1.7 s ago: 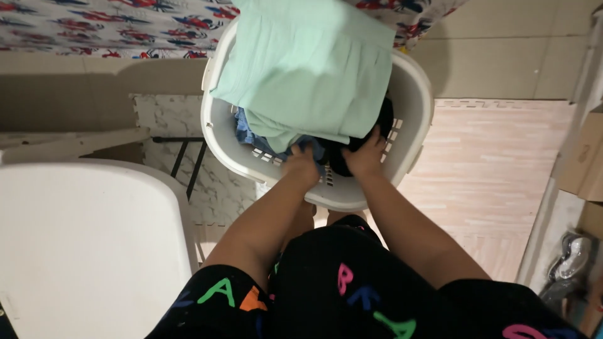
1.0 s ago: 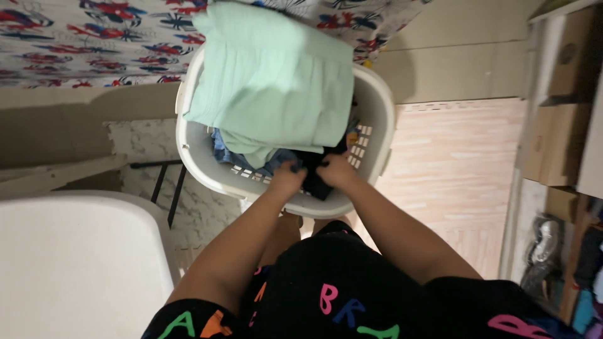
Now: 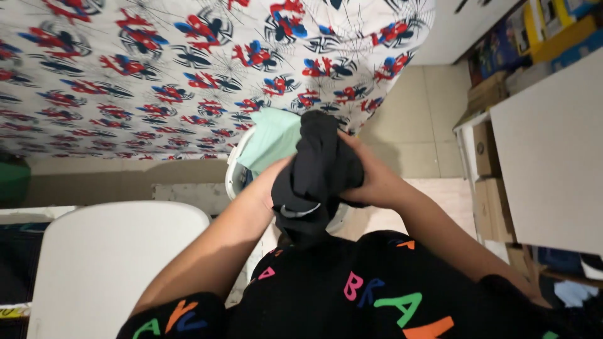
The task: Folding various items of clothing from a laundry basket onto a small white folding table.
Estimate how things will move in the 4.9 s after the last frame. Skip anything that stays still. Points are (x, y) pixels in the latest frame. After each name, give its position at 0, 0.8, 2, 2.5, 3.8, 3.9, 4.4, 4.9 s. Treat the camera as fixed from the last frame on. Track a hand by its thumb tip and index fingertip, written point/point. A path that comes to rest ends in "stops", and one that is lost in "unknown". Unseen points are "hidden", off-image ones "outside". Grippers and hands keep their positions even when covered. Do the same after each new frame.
black shorts: (318, 174) (254, 164) outside outside outside outside outside outside
left hand: (311, 155)/(331, 153) (132, 166)/(188, 144) outside/(38, 310) outside outside outside outside outside
right hand: (341, 191)/(341, 136) (292, 91)/(275, 103) (108, 335)/(56, 309) (120, 299)/(87, 308) (110, 274)/(82, 268) (107, 269)/(95, 257) (59, 269)/(59, 259) (34, 321)/(38, 310)

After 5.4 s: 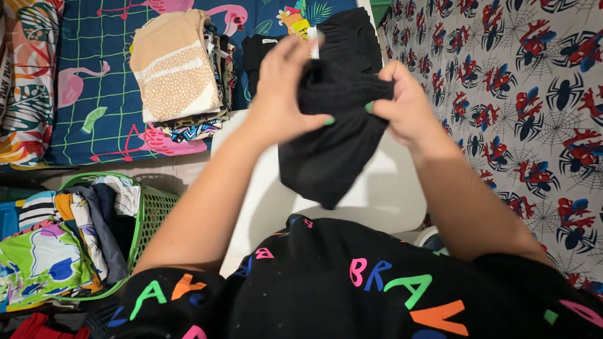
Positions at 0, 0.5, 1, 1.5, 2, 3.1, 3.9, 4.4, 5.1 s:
black shorts: (332, 132) (316, 131) (321, 124) (322, 178) (328, 173) (322, 182) (328, 163) (338, 49) (342, 54)
left hand: (326, 120)/(318, 43) (303, 97)/(307, 69) (292, 185)/(307, 170) (297, 239)/(308, 224) (297, 178)/(291, 166) (312, 217)/(291, 198) (308, 186)/(305, 177) (306, 64)/(305, 53) (310, 104)/(308, 86)
right hand: (369, 107)/(382, 84) (350, 125)/(349, 103) (350, 158)/(346, 141) (345, 228)/(340, 222) (350, 189)/(363, 181) (341, 206)/(355, 187) (348, 184)/(339, 177) (355, 59)/(356, 43) (351, 87)/(364, 71)

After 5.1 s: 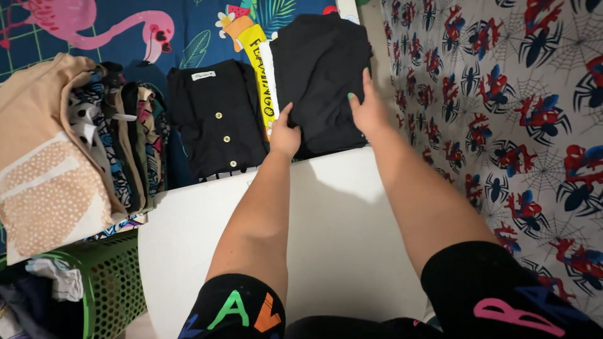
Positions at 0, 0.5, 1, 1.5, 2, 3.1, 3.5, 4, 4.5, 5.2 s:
black shorts: (320, 85) (311, 159) stops
left hand: (297, 129)/(290, 104) (297, 174)/(288, 144) (289, 293)/(278, 246) (345, 334)/(339, 265) outside outside outside outside outside outside
right hand: (351, 96)/(368, 66) (360, 140)/(370, 117) (381, 257)/(388, 227) outside/(527, 319) outside outside outside outside outside outside

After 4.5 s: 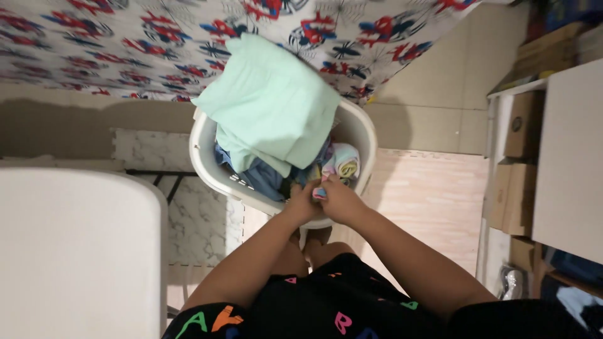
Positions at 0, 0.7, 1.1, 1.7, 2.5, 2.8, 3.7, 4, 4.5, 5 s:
pastel tie-dye shorts: (337, 167) (303, 187) (270, 171) (266, 145) (216, 136) outside outside outside outside outside
left hand: (326, 209)/(318, 180) (291, 170)/(286, 147) (254, 132)/(242, 102) (224, 124)/(222, 126) unknown
right hand: (322, 199)/(323, 188) (308, 171)/(302, 146) (277, 116)/(270, 90) (313, 90)/(306, 75) (255, 163)/(248, 116) outside/(74, 301) outside outside unknown

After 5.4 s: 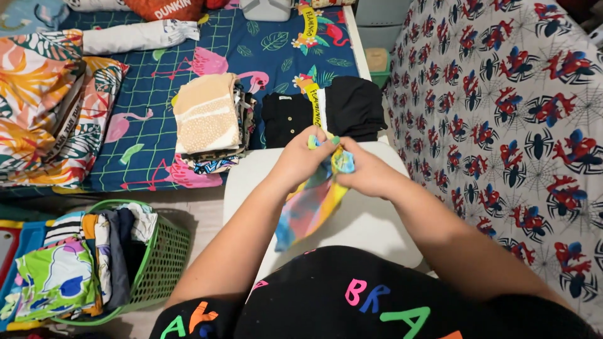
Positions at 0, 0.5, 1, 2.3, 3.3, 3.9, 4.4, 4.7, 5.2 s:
pastel tie-dye shorts: (313, 196) (329, 157) (326, 162) (336, 178) (333, 180) (330, 177) (346, 159) (327, 146) (323, 132)
left hand: (331, 142)/(323, 146) (264, 119)/(251, 117) (235, 141)/(231, 131) (234, 173)/(226, 171) (319, 142)/(318, 140) (331, 159)/(330, 130) (310, 161)/(315, 137) (297, 109)/(303, 105) (300, 115)/(295, 103)
right hand: (338, 178)/(332, 147) (404, 108)/(392, 106) (419, 103)/(413, 100) (410, 110)/(412, 109) (335, 131)/(338, 129) (337, 149)/(340, 139) (384, 106)/(378, 87) (378, 133)/(364, 93) (373, 104)/(372, 97)

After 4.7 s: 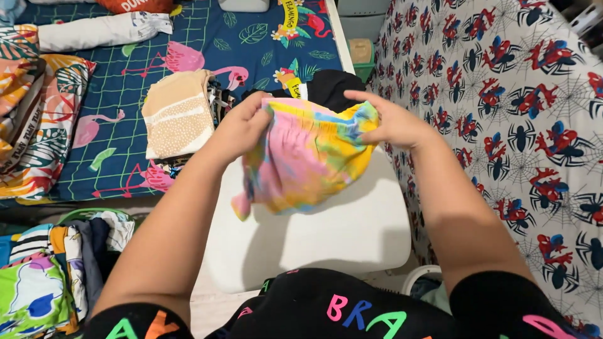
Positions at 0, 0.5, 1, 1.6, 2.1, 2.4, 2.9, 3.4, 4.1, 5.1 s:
pastel tie-dye shorts: (306, 153) (306, 136) (312, 195) (321, 220) (324, 224) (321, 222) (317, 223) (309, 224) (303, 232) (311, 246)
left hand: (274, 115)/(280, 110) (281, 119)/(276, 107) (293, 243)/(292, 240) (300, 239)/(301, 229) (294, 218)/(286, 205) (304, 233)/(271, 213) (288, 224)/(282, 205) (292, 225)/(275, 206) (294, 259)/(288, 259) (290, 252)/(306, 242)
right hand: (360, 139)/(345, 96) (359, 106)/(358, 99) (364, 225)/(365, 213) (363, 231)/(363, 221) (353, 214)/(361, 201) (337, 218)/(334, 190) (332, 223)/(335, 205) (326, 229)/(345, 220) (316, 240)/(324, 234) (328, 231)/(316, 239)

